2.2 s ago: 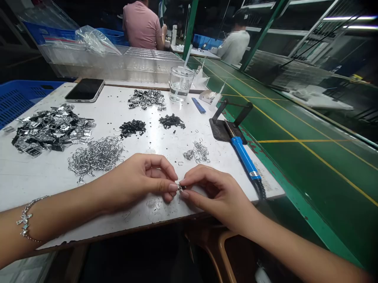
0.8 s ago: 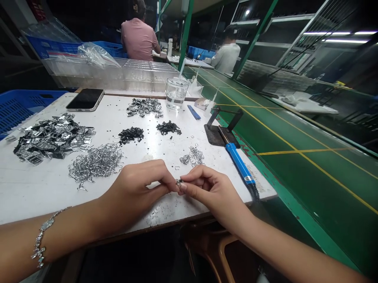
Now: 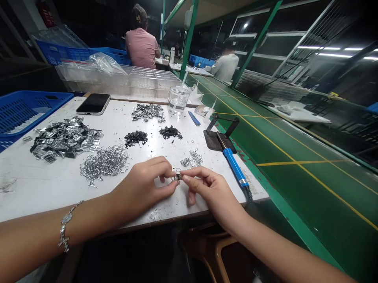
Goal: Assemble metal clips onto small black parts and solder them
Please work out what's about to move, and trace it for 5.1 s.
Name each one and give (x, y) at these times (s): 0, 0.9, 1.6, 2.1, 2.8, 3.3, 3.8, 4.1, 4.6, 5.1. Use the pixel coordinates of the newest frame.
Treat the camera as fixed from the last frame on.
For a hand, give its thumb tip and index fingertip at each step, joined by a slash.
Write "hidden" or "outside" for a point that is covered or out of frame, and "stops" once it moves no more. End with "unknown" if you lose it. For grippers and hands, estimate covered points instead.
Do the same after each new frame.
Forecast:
blue soldering iron: (233, 163) (252, 164) (269, 196) (260, 193) (250, 173) (233, 166) (237, 161) stops
small metal clip with black inserts: (177, 177) (168, 167) (167, 168) (167, 169) (160, 169) (162, 171) (128, 125) hidden hidden hidden
left hand: (174, 181)/(170, 185) (168, 170)/(170, 171) (167, 170)/(168, 172) (168, 172)/(169, 173) (164, 175)/(161, 171) (162, 176)/(164, 170) (128, 121)/(125, 119) (98, 112)/(97, 112) (103, 129)/(102, 130) (167, 163)/(169, 165)
right hand: (185, 177)/(182, 176) (247, 167)/(246, 169) (263, 184)/(279, 198) (251, 181)/(269, 196) (244, 167)/(245, 176) (240, 165)/(226, 162) (250, 166)/(223, 150) (215, 177)/(200, 161) (185, 177)/(180, 170) (180, 183)/(176, 171)

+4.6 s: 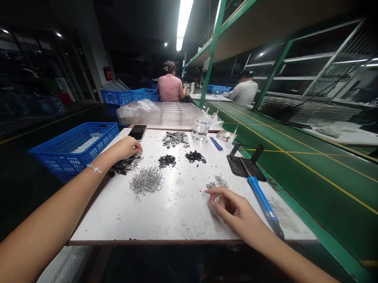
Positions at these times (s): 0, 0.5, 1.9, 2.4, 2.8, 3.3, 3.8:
small silver metal clip: hidden (197, 188) (208, 195) (207, 194) (208, 194) (210, 194) (208, 198)
small black plastic part: hidden hidden hidden hidden (196, 186) (205, 191) (207, 197)
left hand: (145, 153)/(143, 154) (197, 185)/(198, 187) (172, 163)/(169, 165) (173, 166)/(170, 168) (197, 182)/(195, 187) (206, 189)/(206, 189) (208, 195)/(208, 196)

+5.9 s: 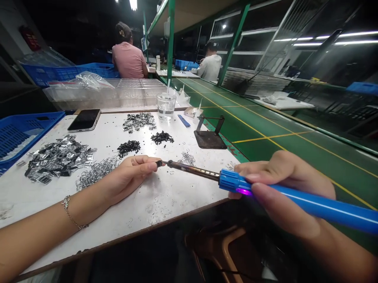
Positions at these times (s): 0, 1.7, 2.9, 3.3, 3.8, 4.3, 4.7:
blue soldering iron: (260, 189) (269, 165) (225, 159) stops
small silver metal clip: (160, 164) (161, 167) (181, 181) (184, 178) (189, 171) (189, 175) (187, 180)
small black plastic part: hidden hidden hidden hidden (187, 167) (187, 175) (186, 180)
left hand: (158, 165)/(157, 168) (160, 167)/(158, 171) (161, 153)/(162, 150) (169, 147)/(169, 148) (194, 161)/(191, 167) (194, 168)/(188, 172) (190, 173)/(183, 174)
right hand: (249, 185)/(255, 185) (249, 159)/(261, 161) (182, 185)/(179, 178) (185, 182)/(182, 176) (190, 174)/(190, 168) (192, 177)/(190, 172) (191, 180)/(185, 178)

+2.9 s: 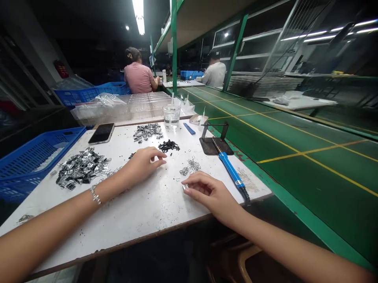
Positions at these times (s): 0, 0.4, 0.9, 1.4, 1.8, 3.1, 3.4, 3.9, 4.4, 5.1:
blue soldering iron: (228, 165) (228, 165) (228, 165) (228, 165) (228, 165) (229, 166) (237, 164) (267, 175) (258, 176) (259, 181)
small silver metal clip: (185, 187) (188, 185) (193, 177) (193, 182) (190, 186) (175, 174) (171, 169) (172, 169) stops
small black plastic part: hidden hidden (191, 174) (191, 182) (190, 186) hidden hidden hidden hidden hidden
left hand: (167, 161)/(168, 158) (174, 155)/(175, 156) (196, 168)/(194, 174) (197, 174)/(192, 179) (193, 180)/(187, 180) (174, 173)/(174, 176) (170, 168)/(172, 168) (170, 169)/(173, 169) (170, 171)/(173, 173) (170, 171)/(173, 173)
right hand: (186, 191)/(183, 185) (189, 188)/(186, 182) (194, 181)/(193, 175) (195, 183)/(194, 178) (194, 186)/(188, 184) (233, 166)/(222, 167) (235, 164)/(231, 165) (256, 159)/(274, 174) (243, 160)/(260, 177) (247, 164)/(262, 180)

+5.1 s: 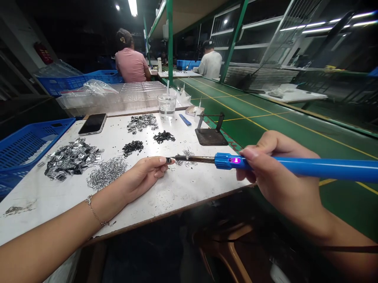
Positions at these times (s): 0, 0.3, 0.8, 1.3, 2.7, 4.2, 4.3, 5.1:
blue soldering iron: (254, 164) (254, 165) (250, 166) hidden (221, 154) stops
small silver metal clip: (169, 160) (169, 161) (170, 162) (172, 162) (189, 171) (184, 178) (186, 178) (185, 174)
left hand: (165, 160)/(168, 162) (167, 160)/(168, 164) (168, 161)/(168, 166) (170, 162)/(169, 167) (178, 167)/(179, 170) (183, 179)/(181, 179) (184, 176)/(179, 175) (184, 176)/(184, 178)

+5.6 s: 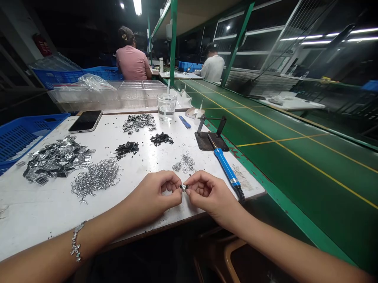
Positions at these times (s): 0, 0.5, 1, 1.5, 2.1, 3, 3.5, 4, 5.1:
blue soldering iron: (223, 162) (223, 162) (223, 162) (223, 162) (223, 162) (227, 164) (242, 173) (279, 193) (251, 210)
small silver metal clip: (184, 188) (182, 190) (181, 197) (180, 197) (181, 192) (179, 201) (168, 171) (167, 167) (168, 168)
left hand: (181, 191)/(181, 193) (177, 195)/(179, 195) (177, 200)/(180, 200) (175, 200)/(180, 201) (178, 197)/(179, 196) (179, 201)/(189, 200) (166, 167)/(173, 169) stops
right hand: (185, 193)/(187, 186) (185, 193)/(185, 190) (188, 200)/(188, 199) (188, 203)/(186, 204) (188, 197)/(185, 190) (228, 166)/(215, 160) unknown

